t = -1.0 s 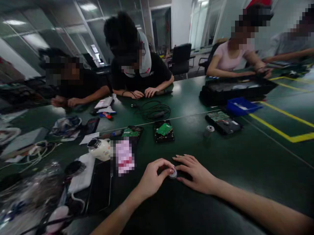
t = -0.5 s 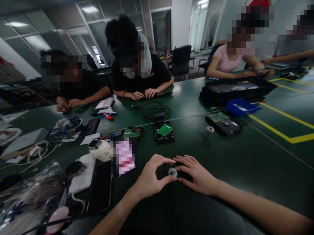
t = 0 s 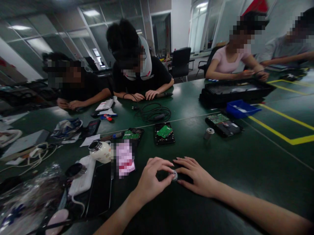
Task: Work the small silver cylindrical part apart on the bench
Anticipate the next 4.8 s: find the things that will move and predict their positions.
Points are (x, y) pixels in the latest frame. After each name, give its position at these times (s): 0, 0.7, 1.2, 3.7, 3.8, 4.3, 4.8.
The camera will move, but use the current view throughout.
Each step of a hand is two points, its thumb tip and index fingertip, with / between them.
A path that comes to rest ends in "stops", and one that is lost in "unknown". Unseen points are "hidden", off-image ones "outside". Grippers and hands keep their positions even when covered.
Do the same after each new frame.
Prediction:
small silver cylindrical part: (174, 176) (173, 176) (174, 188) (181, 183) (181, 184) (181, 187) (180, 188)
left hand: (172, 174)/(174, 173) (165, 166)/(166, 162) (175, 184)/(171, 180) (179, 186)/(181, 184) (179, 186)/(182, 184) (183, 203)/(181, 175) (185, 194)/(183, 177)
right hand: (180, 183)/(173, 173) (179, 185)/(172, 172) (174, 200)/(169, 182) (181, 189)/(181, 182) (181, 190)/(180, 182) (185, 190)/(180, 178) (179, 189)/(179, 185)

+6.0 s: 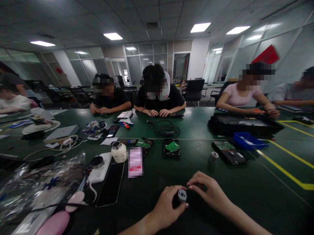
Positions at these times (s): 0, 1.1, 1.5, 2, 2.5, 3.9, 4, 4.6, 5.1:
right hand: (190, 186)/(188, 187) (184, 195)/(179, 196) (185, 195)/(181, 193) (185, 197)/(181, 196) (190, 185)/(187, 184) (183, 190)/(184, 197) (189, 184)/(190, 189) (196, 186)/(197, 191) (185, 195)/(181, 200)

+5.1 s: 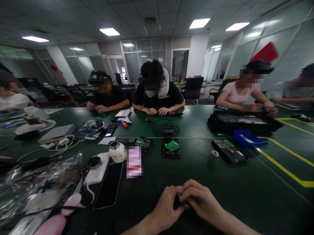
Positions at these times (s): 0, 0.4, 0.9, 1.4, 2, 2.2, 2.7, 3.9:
right hand: (186, 196)/(181, 202) (185, 196)/(181, 200) (184, 198)/(180, 202) (190, 188)/(191, 191) (196, 189)/(196, 192) (193, 194)/(192, 199) (188, 198)/(186, 209) (195, 189)/(194, 193)

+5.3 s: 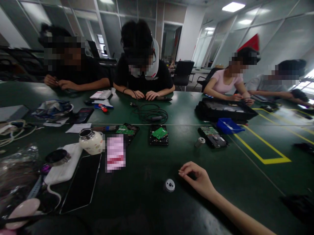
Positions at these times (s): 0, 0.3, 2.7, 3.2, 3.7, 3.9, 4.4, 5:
right hand: (182, 174)/(183, 177) (173, 187)/(173, 194) (169, 186)/(169, 185) (170, 186)/(169, 188) (188, 178)/(185, 180) (186, 180)/(184, 181) (176, 188)/(175, 195) (172, 188)/(172, 192)

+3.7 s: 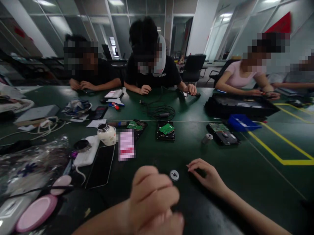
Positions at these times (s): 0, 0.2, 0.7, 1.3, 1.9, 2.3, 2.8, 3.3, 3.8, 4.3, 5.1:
left hand: (196, 215)/(191, 191) (187, 194)/(180, 170) (176, 184)/(177, 170) (167, 183)/(172, 166) (174, 173)/(176, 171) (165, 167)/(167, 162) (177, 178)/(178, 177) (175, 176)/(179, 175) (176, 175)/(177, 175) (163, 163)/(164, 162) (176, 175)/(177, 175)
right hand: (192, 171)/(189, 173) (191, 173)/(188, 174) (179, 178)/(178, 183) (176, 177)/(175, 180) (170, 187)/(167, 169) (171, 187)/(169, 171) (173, 185)/(172, 174) stops

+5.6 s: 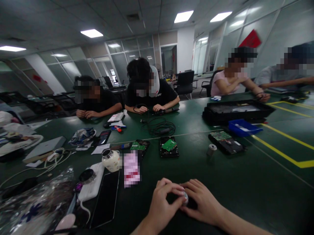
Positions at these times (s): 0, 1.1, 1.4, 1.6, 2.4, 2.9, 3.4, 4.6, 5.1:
left hand: (183, 198)/(184, 193) (170, 184)/(170, 183) (174, 188)/(181, 184) (174, 188)/(180, 187) (180, 195)/(185, 197) (183, 197)/(187, 198) (181, 197)/(184, 192) (179, 191)/(180, 190) (182, 196)/(184, 195)

